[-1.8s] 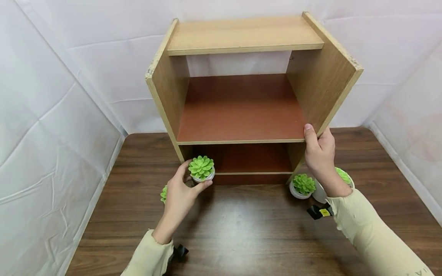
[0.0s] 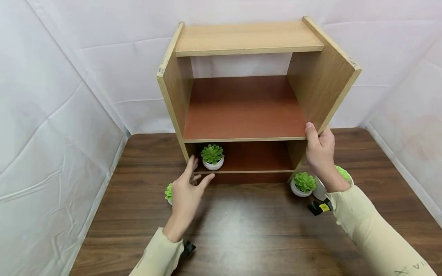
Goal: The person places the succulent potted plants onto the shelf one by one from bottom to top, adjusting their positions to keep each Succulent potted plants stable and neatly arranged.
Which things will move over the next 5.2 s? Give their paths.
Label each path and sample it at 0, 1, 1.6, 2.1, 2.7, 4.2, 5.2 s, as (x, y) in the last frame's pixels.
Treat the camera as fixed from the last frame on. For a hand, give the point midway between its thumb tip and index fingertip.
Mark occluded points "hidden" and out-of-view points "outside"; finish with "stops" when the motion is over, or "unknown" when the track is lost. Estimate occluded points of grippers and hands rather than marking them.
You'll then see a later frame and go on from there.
small green succulent in white pot: (170, 194) (176, 194) (176, 194) (176, 194) (178, 194) (202, 193) (226, 191)
left hand: (207, 164) (180, 187) (181, 192) (181, 193) (182, 193) (206, 194) (228, 192)

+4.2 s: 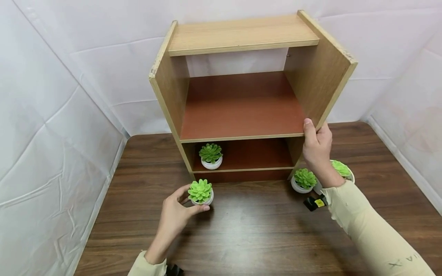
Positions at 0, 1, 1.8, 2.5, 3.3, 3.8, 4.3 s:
small green succulent in white pot: (201, 192) (225, 190) (236, 184) (241, 179) (246, 171) (248, 168) (251, 166)
left hand: (205, 193) (228, 191) (238, 184) (244, 179) (247, 173) (250, 171) (252, 168)

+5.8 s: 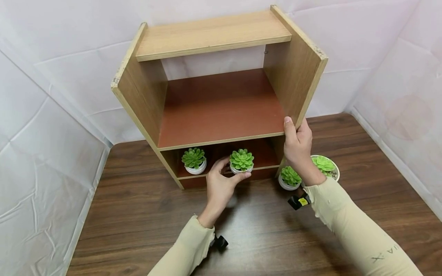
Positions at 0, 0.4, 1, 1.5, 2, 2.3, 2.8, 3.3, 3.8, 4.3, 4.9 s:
small green succulent in white pot: (242, 162) (241, 160) (244, 158) (245, 157) (247, 156) (248, 155) stops
left hand: (243, 164) (243, 162) (245, 160) (246, 159) (247, 158) (248, 157) (249, 156) stops

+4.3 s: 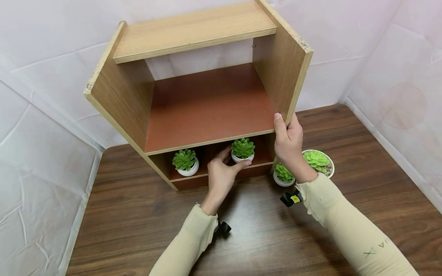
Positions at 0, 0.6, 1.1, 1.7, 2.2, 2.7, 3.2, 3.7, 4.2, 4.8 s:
left hand: (242, 152) (243, 152) (244, 152) (242, 151) (240, 152) (236, 154) (229, 154) (226, 153) (225, 156) (225, 162)

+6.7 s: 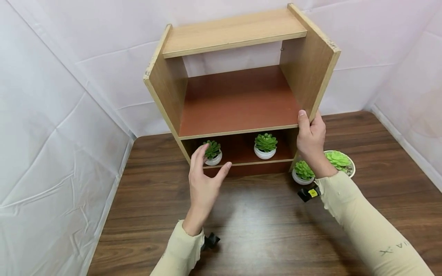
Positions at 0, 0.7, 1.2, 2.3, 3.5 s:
left hand: (222, 153) (202, 153) (194, 152) (184, 135) (185, 117)

